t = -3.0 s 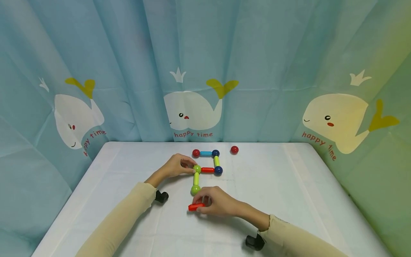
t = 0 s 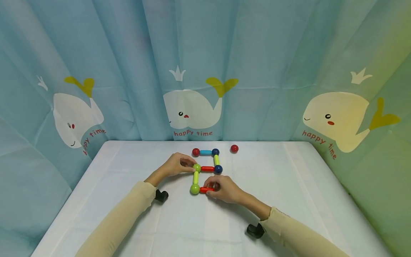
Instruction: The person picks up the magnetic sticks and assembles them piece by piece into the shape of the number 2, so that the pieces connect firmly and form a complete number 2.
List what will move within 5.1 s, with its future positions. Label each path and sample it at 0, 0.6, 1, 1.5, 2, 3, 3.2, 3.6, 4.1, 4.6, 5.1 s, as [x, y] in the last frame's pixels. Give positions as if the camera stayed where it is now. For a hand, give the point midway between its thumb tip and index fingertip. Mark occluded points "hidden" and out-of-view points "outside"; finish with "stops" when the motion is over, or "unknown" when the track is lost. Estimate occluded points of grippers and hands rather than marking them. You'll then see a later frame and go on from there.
red magnetic ball: [234, 148] [234, 148] [234, 148] [234, 148] [234, 148] [234, 149] [234, 149] [233, 149] [234, 149] [237, 151] [243, 149]
right hand: [213, 191] [217, 184] [229, 170] [240, 158] [244, 145] [243, 148] [243, 148] [242, 149] [242, 149] [244, 151] [251, 150]

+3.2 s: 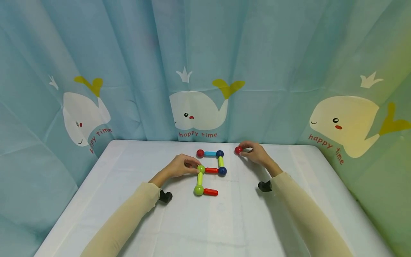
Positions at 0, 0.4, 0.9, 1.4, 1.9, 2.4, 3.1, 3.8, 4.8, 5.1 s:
red magnetic ball: [238, 151] [238, 150] [239, 151] [242, 153] [248, 152] [247, 160] [239, 176] [227, 189] stops
right hand: [247, 150] [247, 151] [247, 151] [249, 153] [256, 153] [255, 161] [247, 178] [235, 190] stops

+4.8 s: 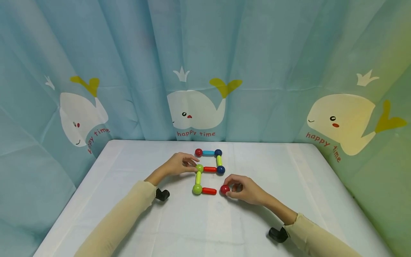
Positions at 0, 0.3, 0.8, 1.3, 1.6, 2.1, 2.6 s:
left hand: [206, 166] [205, 163] [211, 173] [220, 187] [220, 191] stops

